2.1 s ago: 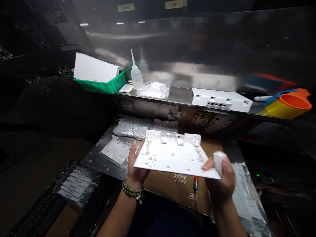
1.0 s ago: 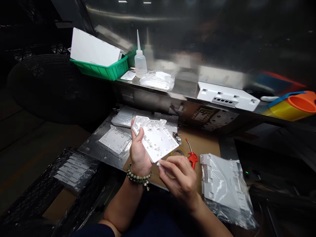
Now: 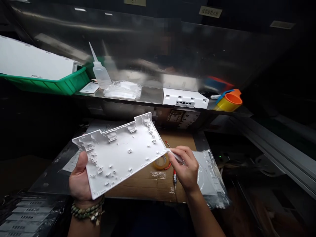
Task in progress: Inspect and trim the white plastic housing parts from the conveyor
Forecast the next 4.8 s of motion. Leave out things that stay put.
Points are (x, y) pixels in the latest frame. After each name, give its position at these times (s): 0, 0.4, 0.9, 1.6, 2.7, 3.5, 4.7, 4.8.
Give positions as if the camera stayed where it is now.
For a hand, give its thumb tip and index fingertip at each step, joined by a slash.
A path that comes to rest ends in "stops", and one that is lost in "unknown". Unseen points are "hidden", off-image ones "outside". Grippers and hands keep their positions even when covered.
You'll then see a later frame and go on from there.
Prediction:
white plastic housing: (123, 155) (119, 158) (128, 172) (134, 181) (138, 180) (184, 182) (148, 163) (148, 163)
small white pad: (174, 155) (174, 153) (172, 137) (142, 161) hidden hidden hidden hidden
left hand: (83, 152)/(95, 141) (79, 157)/(91, 143) (86, 165)/(92, 151) (134, 167)/(133, 153) (105, 172)/(114, 162) (141, 154)/(140, 152) (140, 142)/(142, 139) (141, 143)/(144, 139)
right hand: (170, 154)/(168, 151) (172, 152)/(170, 150) (169, 137)/(167, 134) (144, 162)/(142, 158) (162, 155)/(160, 155) (207, 195)/(201, 187) (152, 173)/(154, 168) (150, 173)/(154, 167)

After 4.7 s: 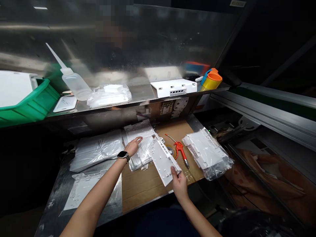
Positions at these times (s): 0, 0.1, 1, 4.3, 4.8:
white plastic housing: (163, 160) (163, 160) (156, 170) hidden hidden
right hand: (171, 167)/(169, 161) (170, 168)/(169, 161) (164, 168)/(162, 160) outside outside

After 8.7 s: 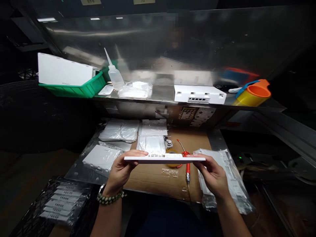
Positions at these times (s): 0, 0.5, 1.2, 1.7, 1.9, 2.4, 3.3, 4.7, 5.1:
white plastic housing: (164, 159) (140, 160) (123, 158) (129, 150) (132, 148) (136, 149) (137, 150) (148, 149) (156, 143)
small white pad: hidden (172, 159) (170, 142) (168, 141) (159, 141) (148, 150) (152, 145) (183, 134) (188, 126)
left hand: (138, 159)/(143, 158) (130, 166)/(130, 161) (117, 169)/(117, 162) (127, 163)/(127, 155) (130, 162)/(132, 154) (134, 164)/(137, 155) (135, 164)/(137, 157) (93, 180)/(116, 147) (132, 150)/(139, 146)
right hand: (195, 163)/(193, 155) (173, 152)/(171, 151) (170, 142)/(170, 140) (168, 140)/(167, 140) (158, 141)/(157, 137) (145, 149)/(143, 148) (149, 146)/(147, 147) (184, 129)/(181, 135) (191, 125)/(187, 125)

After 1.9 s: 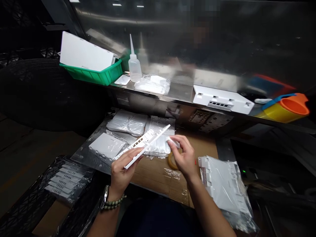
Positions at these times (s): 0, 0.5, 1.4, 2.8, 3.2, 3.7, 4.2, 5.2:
white plastic housing: (144, 145) (149, 146) (149, 148) (165, 150) (170, 144) (169, 135) (163, 134) (158, 133)
small white pad: (172, 142) (163, 150) (168, 146) (203, 140) (210, 133) (180, 146) (172, 148) (199, 141)
left hand: (140, 158)/(144, 151) (144, 161)/(151, 153) (145, 162)/(150, 155) (108, 172)/(130, 141) (144, 146)/(149, 143) (154, 142)/(155, 131) (151, 142)/(152, 132) (145, 140)/(145, 133)
right hand: (171, 141)/(170, 137) (159, 149)/(158, 147) (164, 146)/(161, 146) (206, 135)/(200, 140) (214, 133)/(208, 131) (179, 148)/(179, 146) (170, 152)/(169, 151) (200, 143)/(201, 142)

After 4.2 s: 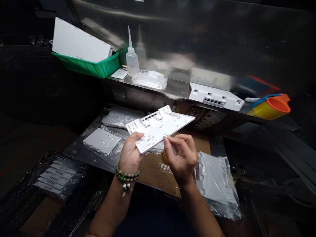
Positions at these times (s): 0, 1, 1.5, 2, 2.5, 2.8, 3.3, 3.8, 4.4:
white plastic housing: (159, 128) (154, 127) (152, 132) (153, 133) (155, 134) (146, 134) (132, 143) (132, 160) (141, 162)
small white pad: (167, 139) (193, 133) (157, 158) (149, 164) (147, 167) (187, 144) (177, 147) (177, 129) (171, 135)
left hand: (147, 135)/(148, 126) (141, 133)/(141, 127) (147, 132)/(138, 115) (147, 135)/(141, 118) (145, 136)/(143, 124) (127, 141)/(130, 131) (112, 152)/(118, 130) (109, 165)/(110, 145) (130, 167)/(125, 141)
right hand: (166, 143)/(165, 141) (194, 135)/(195, 134) (153, 159)/(150, 155) (147, 162)/(143, 158) (144, 165)/(140, 163) (186, 145)/(185, 143) (179, 149)/(176, 146) (184, 131)/(181, 129) (172, 135)/(171, 133)

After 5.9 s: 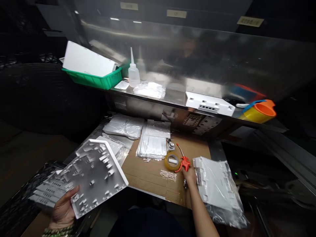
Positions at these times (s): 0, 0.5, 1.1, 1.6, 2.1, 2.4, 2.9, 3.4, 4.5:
white plastic housing: (91, 176) (80, 228) (77, 230) (72, 224) (105, 174) (144, 180) (177, 187) (183, 186) (161, 161)
red air blow gun: (185, 163) (150, 190) (140, 197) (149, 199) (185, 165) stops
left hand: (80, 190)/(83, 171) (73, 236)/(72, 231) (74, 231)/(79, 228) (79, 233)/(77, 230) (96, 187)/(98, 178) (132, 179)/(133, 174) (156, 152)/(156, 150) (155, 146)/(154, 146) (154, 146)/(154, 145)
right hand: (186, 164)/(187, 165) (148, 195)/(148, 199) (136, 210)/(144, 203) (147, 209)/(151, 205) (185, 160)/(186, 161) (176, 173)/(173, 173) (198, 198)/(193, 194) (204, 203)/(200, 198) (165, 169)/(169, 165)

